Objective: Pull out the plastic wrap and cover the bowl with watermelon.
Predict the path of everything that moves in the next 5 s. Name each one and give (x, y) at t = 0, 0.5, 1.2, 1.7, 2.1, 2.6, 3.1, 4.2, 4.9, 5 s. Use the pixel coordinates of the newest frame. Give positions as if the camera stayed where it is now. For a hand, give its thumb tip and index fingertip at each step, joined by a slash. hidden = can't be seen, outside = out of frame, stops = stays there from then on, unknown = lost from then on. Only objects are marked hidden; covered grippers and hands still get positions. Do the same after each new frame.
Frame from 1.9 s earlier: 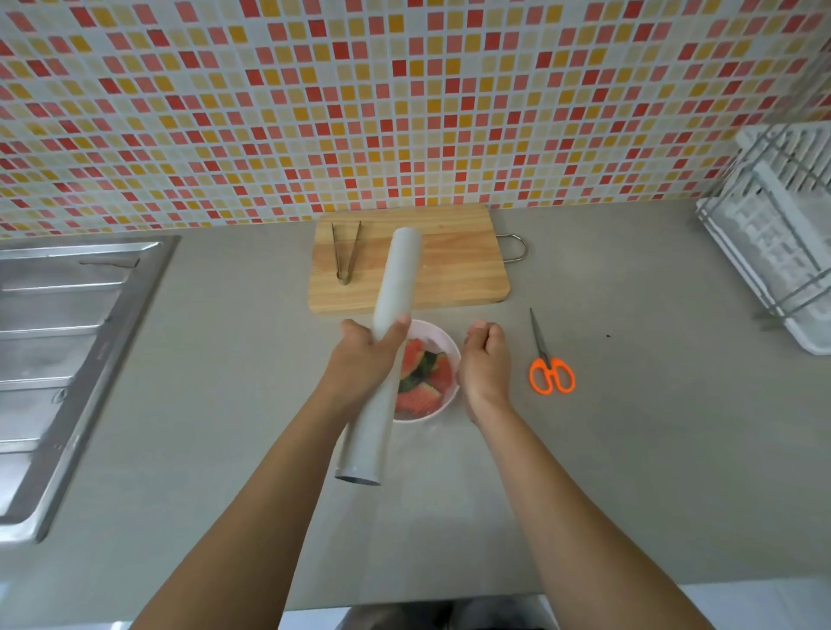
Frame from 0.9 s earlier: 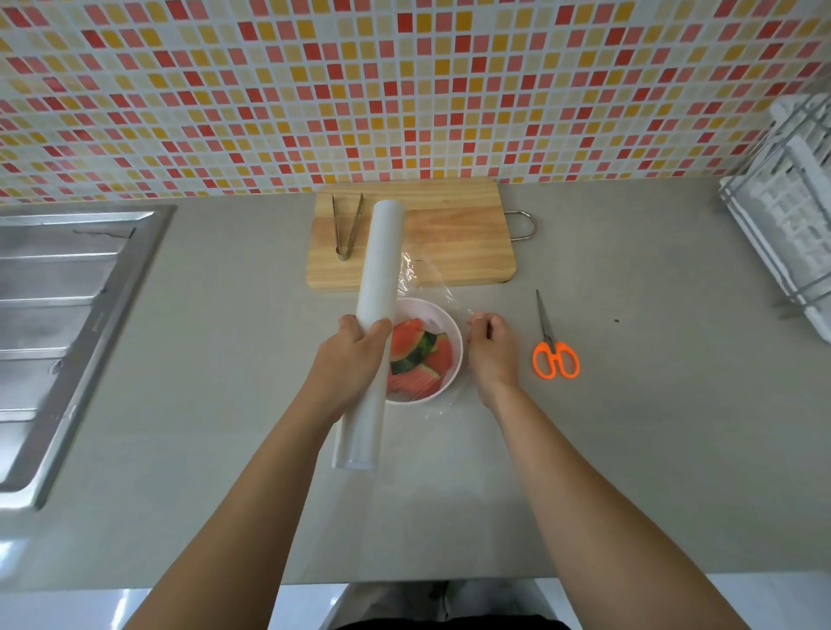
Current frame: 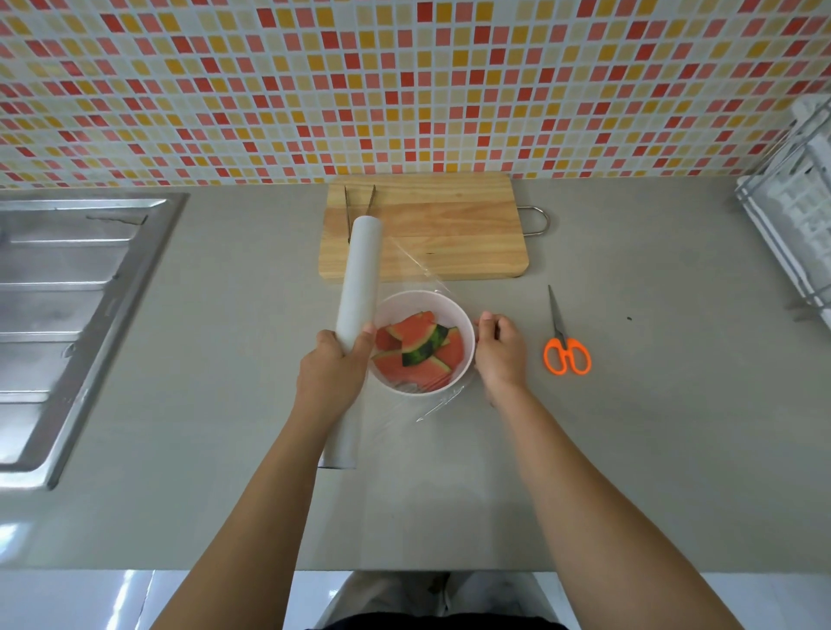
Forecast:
roll of plastic wrap: (353, 338) (341, 340) (335, 347) (339, 350) (341, 348) (343, 347) (333, 348) (319, 347) stops
orange-handled scissors: (562, 339) (562, 339) (562, 339) (562, 339) (562, 339) (562, 339) (562, 339) (562, 339) (562, 339) (554, 314)
left hand: (366, 323)/(346, 349) (338, 331)/(335, 357) (342, 343)/(325, 359) (348, 345)/(330, 355) (351, 343)/(332, 355) (351, 342)/(332, 356) (333, 351)/(330, 369) (315, 371)/(313, 374) (317, 391)/(320, 400) (316, 391)/(319, 399)
right hand: (488, 313)/(476, 326) (487, 314)/(476, 328) (487, 315)/(474, 330) (498, 330)/(477, 331) (491, 313)/(465, 298) (472, 318)/(457, 302) (474, 320)/(458, 302) (478, 321)/(464, 308) (526, 338)/(527, 324) (548, 349)/(559, 330)

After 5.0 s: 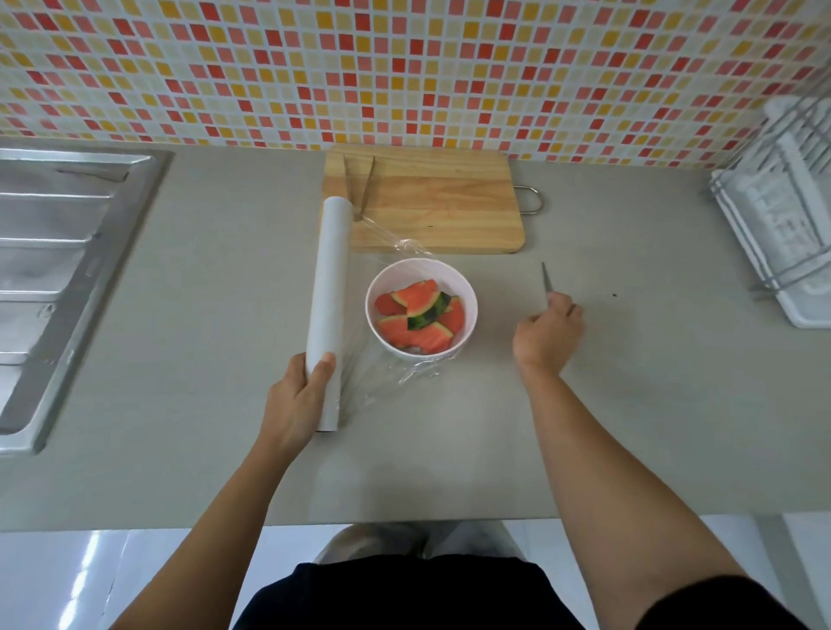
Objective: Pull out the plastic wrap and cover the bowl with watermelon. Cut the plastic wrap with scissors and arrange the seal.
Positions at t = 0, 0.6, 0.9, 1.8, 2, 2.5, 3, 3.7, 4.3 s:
orange-handled scissors: (548, 288) (542, 290) (469, 249) (366, 467) (356, 513) (338, 478) (338, 450) (344, 412) (345, 373)
left hand: (324, 354)/(324, 363) (324, 355)/(326, 366) (324, 357)/(316, 372) (324, 358)/(317, 380) (325, 357)/(317, 380) (323, 356)/(317, 380) (321, 356)/(316, 376) (320, 360)/(314, 382) (319, 365)/(312, 385)
right hand: (543, 320)/(553, 303) (540, 309)/(552, 296) (459, 265)/(469, 255) (334, 505)/(362, 481) (328, 545)/(350, 530) (322, 490)/(330, 498) (319, 467)/(333, 472) (326, 421)/(335, 430) (329, 378)/(338, 392)

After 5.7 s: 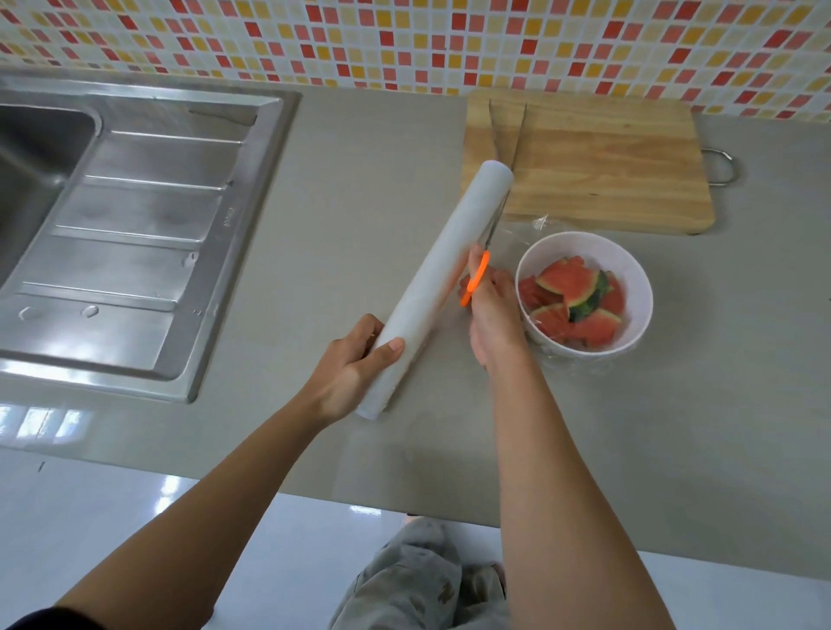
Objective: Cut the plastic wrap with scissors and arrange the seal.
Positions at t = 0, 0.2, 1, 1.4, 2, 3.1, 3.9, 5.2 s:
roll of plastic wrap: (434, 286) (426, 283) (352, 266) (339, 287) (341, 284) (344, 275) stops
white bowl of watermelon: (583, 295) (583, 295) (583, 295) (583, 295) (583, 295) (603, 302) stops
orange-handled scissors: (486, 253) (486, 243) (409, 301) (401, 313) stops
left hand: (399, 342)/(381, 354) (388, 337)/(372, 350) (351, 307)/(337, 332) (337, 330)/(310, 347) (347, 332)/(287, 321) (524, 227)/(548, 250) (517, 239)/(517, 257) (543, 221)/(530, 249)
right hand: (473, 245)/(469, 274) (474, 236)/(470, 261) (405, 303)/(420, 310) (401, 315)/(420, 317) (537, 224)/(527, 225) (684, 207)/(653, 287) (661, 241)/(655, 260) (682, 205)/(651, 237)

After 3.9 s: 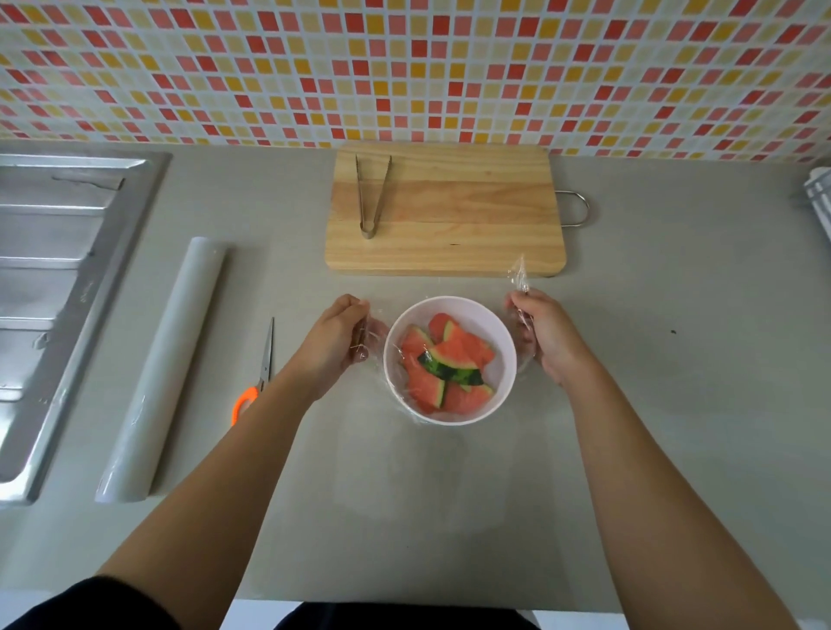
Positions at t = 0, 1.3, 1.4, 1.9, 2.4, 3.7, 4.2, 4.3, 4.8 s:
left hand: (368, 301)/(367, 320) (386, 284)/(380, 311) (384, 280)/(378, 308) (386, 286)/(384, 315) (395, 298)/(387, 338) (348, 350)/(361, 379) (331, 369)/(332, 374) (312, 378)/(317, 371) (379, 327)/(405, 307)
right hand: (508, 292)/(499, 312) (518, 259)/(493, 291) (520, 257)/(494, 290) (521, 272)/(493, 290) stops

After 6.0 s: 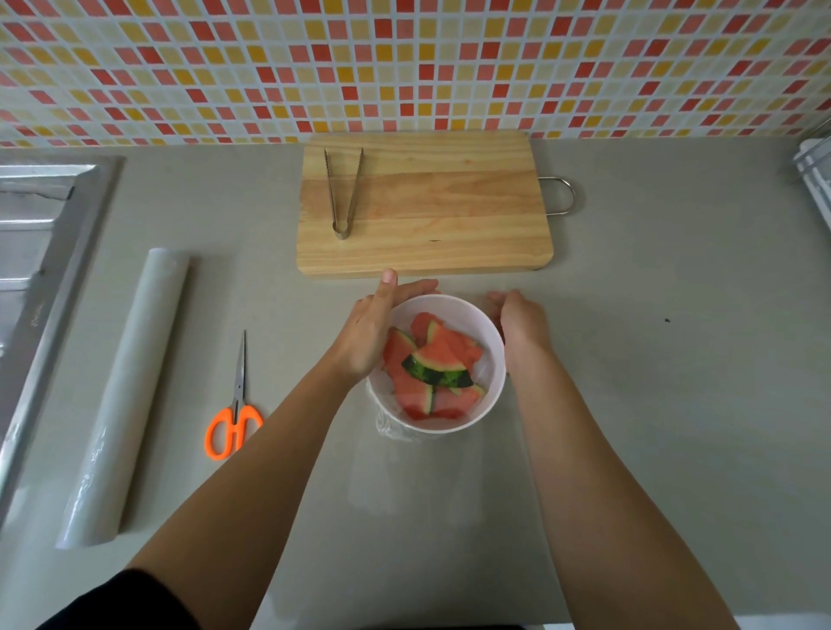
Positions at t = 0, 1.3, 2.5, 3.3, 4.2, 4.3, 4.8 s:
white bowl of watermelon: (435, 362) (435, 362) (437, 362) (432, 362) (419, 341) (411, 342) (411, 343)
left hand: (392, 264)/(441, 284) (365, 253)/(415, 276) (355, 318)/(398, 303) (339, 318)/(372, 295) (326, 307)/(378, 309) (299, 334)/(352, 329) (342, 276)/(385, 278)
right hand: (516, 294)/(484, 298) (509, 276)/(472, 308) (540, 327)/(478, 301) (503, 397)/(504, 358) (532, 333)/(505, 299) (569, 312)/(546, 278) (497, 319)/(469, 285)

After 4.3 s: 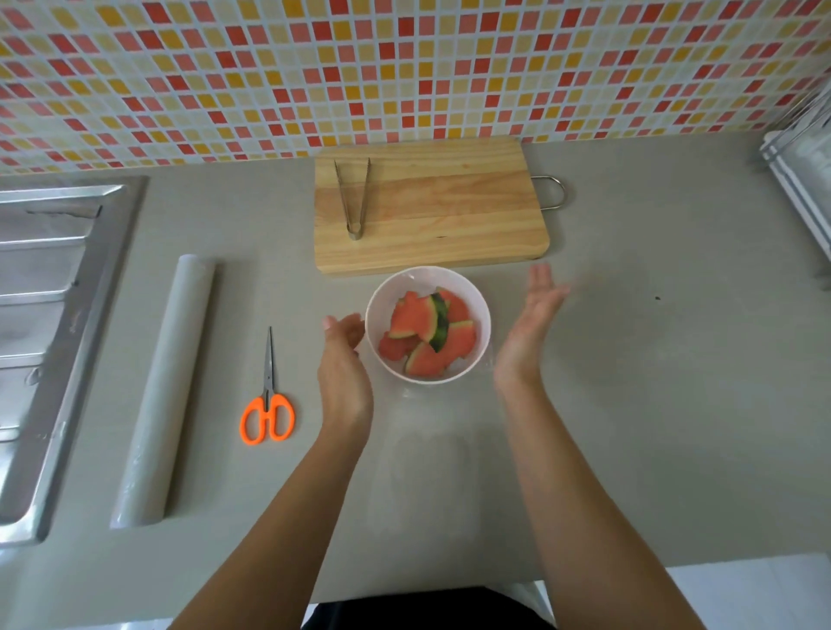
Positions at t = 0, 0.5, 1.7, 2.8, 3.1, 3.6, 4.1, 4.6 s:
left hand: (327, 321)/(372, 317) (364, 266)/(401, 268) (372, 258)/(415, 275) (351, 301)/(387, 293) (354, 306)/(378, 312) (372, 272)/(421, 280) (325, 313)/(353, 296) (363, 319)/(393, 307)
right hand: (569, 286)/(545, 261) (507, 291)/(477, 270) (476, 241)/(439, 272) (451, 226)/(408, 274) (495, 213)/(450, 241) (528, 296)/(477, 279) (543, 292)/(502, 282) (488, 293)/(456, 298)

